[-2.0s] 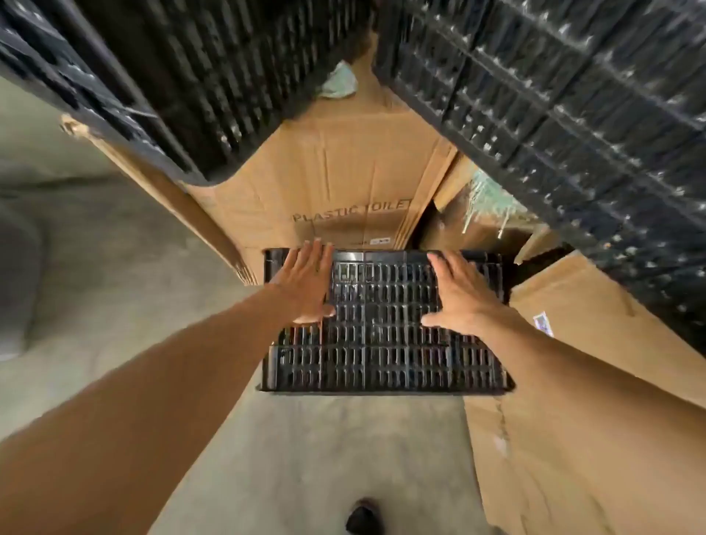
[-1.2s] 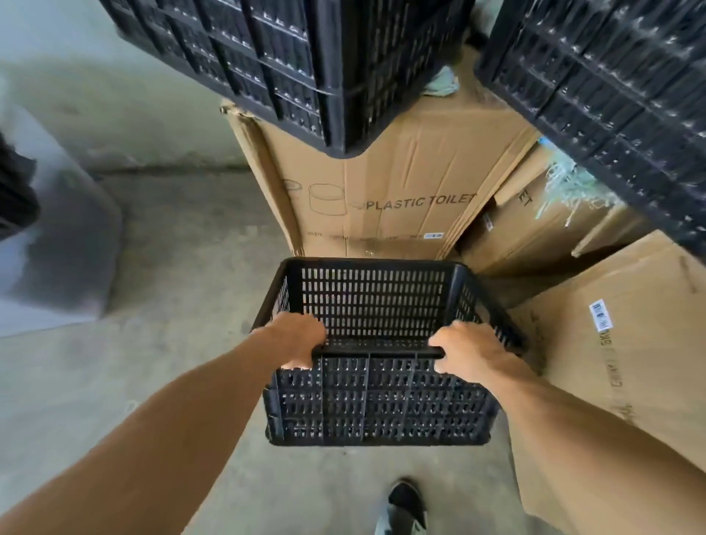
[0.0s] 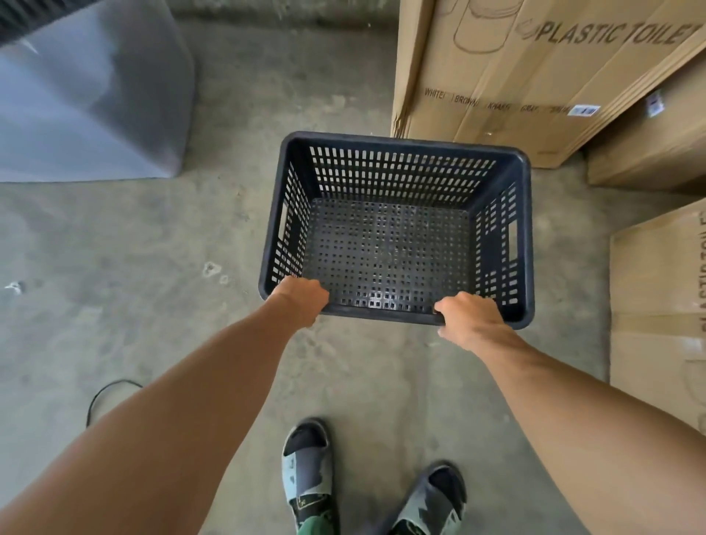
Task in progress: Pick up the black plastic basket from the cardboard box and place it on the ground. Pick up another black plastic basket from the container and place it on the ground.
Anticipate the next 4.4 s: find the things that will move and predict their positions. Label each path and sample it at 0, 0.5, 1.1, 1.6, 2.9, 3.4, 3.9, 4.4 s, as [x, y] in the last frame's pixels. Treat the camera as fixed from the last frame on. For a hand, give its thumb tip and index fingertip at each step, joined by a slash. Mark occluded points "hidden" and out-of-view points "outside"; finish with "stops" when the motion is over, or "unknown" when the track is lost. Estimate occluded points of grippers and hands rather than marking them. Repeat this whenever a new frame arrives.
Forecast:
black plastic basket: [397, 232] [351, 206] stops
black plastic basket: [33, 15] [33, 15] [33, 15] hidden outside outside outside outside
left hand: [306, 306]/[310, 299] [276, 302]/[266, 245] unknown
right hand: [446, 323]/[442, 316] [434, 275]/[446, 228] unknown

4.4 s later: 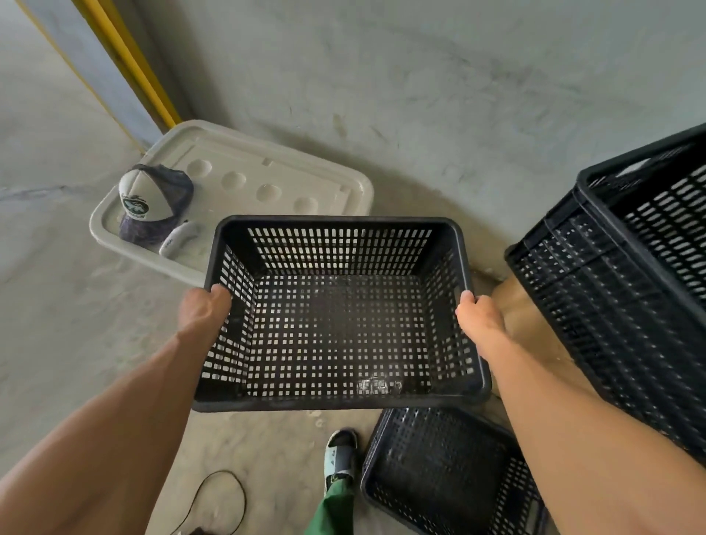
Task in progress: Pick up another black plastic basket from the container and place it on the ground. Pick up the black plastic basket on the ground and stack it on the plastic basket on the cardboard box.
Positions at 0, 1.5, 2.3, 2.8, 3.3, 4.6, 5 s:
black plastic basket: [342, 317] [486, 485] [478, 494] [483, 493] [494, 478] stops
black plastic basket: [629, 287] [629, 287] [629, 287] [629, 287] [629, 287] outside outside
left hand: [219, 294]/[219, 304] [423, 428]/[410, 446] [411, 424]/[396, 434] [412, 426]/[398, 435] [445, 426]/[415, 405] [643, 168]/[630, 156] [667, 171]/[638, 167]
right hand: [470, 293]/[470, 305] outside outside outside outside outside outside

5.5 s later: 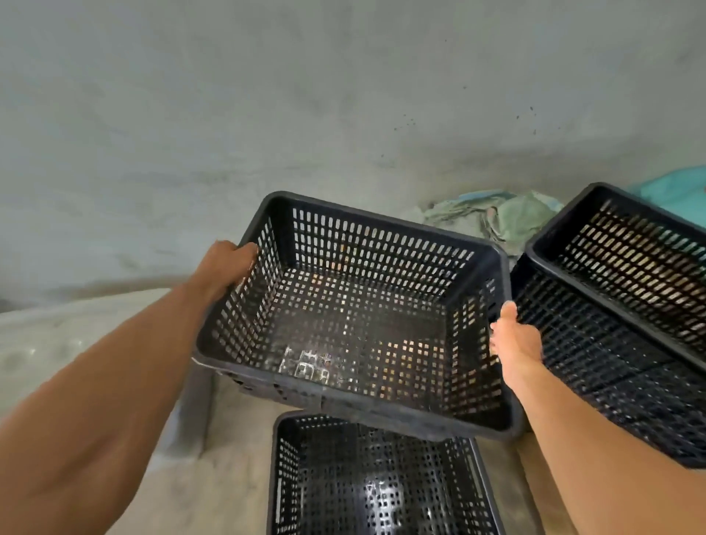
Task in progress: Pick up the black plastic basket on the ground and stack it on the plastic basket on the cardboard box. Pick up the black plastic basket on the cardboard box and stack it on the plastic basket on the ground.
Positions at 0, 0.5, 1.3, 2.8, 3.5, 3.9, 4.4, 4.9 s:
black plastic basket: [362, 320] [353, 425] [378, 468] [378, 456] [376, 479] [410, 425] stops
black plastic basket: [618, 314] [618, 314] [618, 314] [618, 314] [618, 314] [618, 314] [662, 318] [632, 316]
left hand: [253, 250]/[250, 269] [199, 414]/[195, 445] [247, 463]/[247, 498] [250, 456]/[243, 486] [313, 407]/[261, 386] [502, 301]/[446, 269] [595, 250]/[560, 218] [550, 229]/[541, 208]
right hand: [513, 302]/[496, 334] [495, 388]/[497, 421] [531, 425]/[531, 456] [529, 423]/[528, 444] [577, 435]/[593, 420] outside outside outside

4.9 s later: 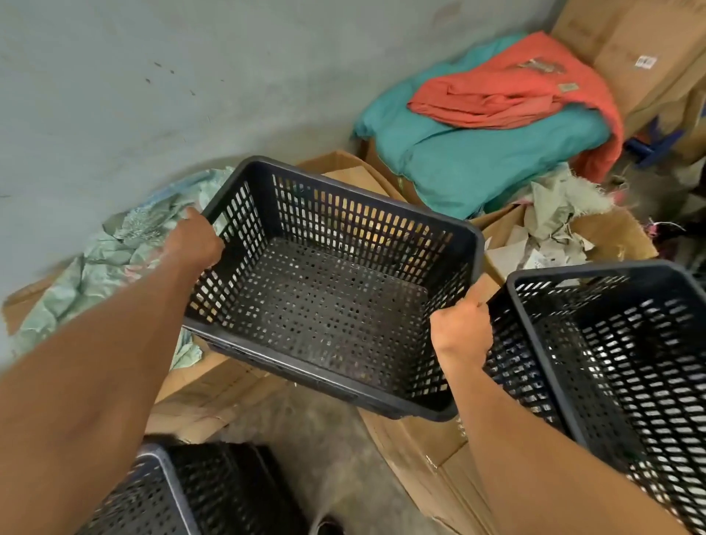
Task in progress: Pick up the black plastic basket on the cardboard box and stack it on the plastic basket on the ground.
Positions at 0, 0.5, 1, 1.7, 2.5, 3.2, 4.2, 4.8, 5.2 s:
black plastic basket: [336, 292] [329, 291] [226, 294] outside outside outside outside outside outside
left hand: [203, 241]/[187, 216] [180, 246]/[172, 244] outside unknown
right hand: [452, 311]/[482, 289] [462, 311]/[489, 280] [431, 329]/[474, 258] outside outside outside outside outside outside

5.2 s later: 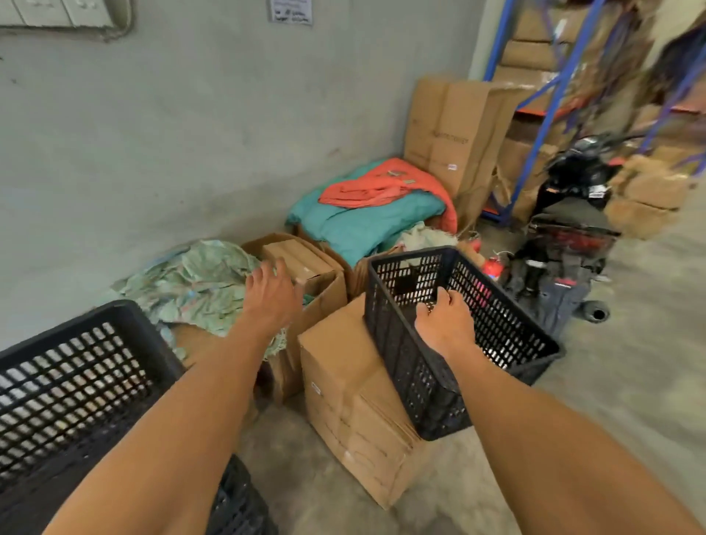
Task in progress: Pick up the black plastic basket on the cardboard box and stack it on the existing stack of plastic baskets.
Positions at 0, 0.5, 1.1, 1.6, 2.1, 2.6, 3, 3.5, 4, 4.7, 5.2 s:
black plastic basket: [458, 331] [459, 322] [418, 328] [423, 328] [419, 329] [393, 324] [338, 257] [171, 155] outside outside outside
left hand: [299, 285]/[277, 264] [417, 314]/[390, 306] [409, 360]/[372, 353] [350, 309]/[329, 287] [344, 280]/[335, 285] [299, 279]/[293, 285] [191, 194]/[183, 195] outside unknown
right hand: [422, 303]/[444, 289] [476, 372]/[529, 374] [494, 360]/[502, 338] [497, 345]/[510, 337] [506, 340]/[510, 336] [485, 307]/[492, 303] [447, 202]/[454, 194] [365, 34]/[380, 40] [112, 135]/[125, 145] [73, 222]/[79, 235] [68, 223]/[81, 232]

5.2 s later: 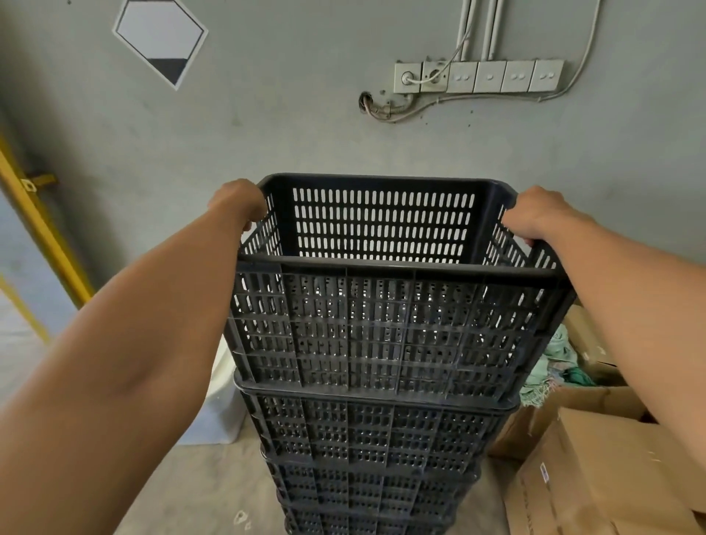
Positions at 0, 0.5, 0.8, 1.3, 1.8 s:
black plastic basket: [392, 289] [391, 287] [385, 291] [374, 297] [368, 301]
left hand: [245, 210]/[247, 217] [248, 213]/[251, 217] [248, 215]/[248, 216] [322, 266]/[319, 270] [314, 288]/[287, 284]
right hand: [516, 223]/[517, 231] [524, 228]/[520, 233] [511, 223]/[513, 225] [433, 254]/[449, 258] [470, 318]/[480, 295]

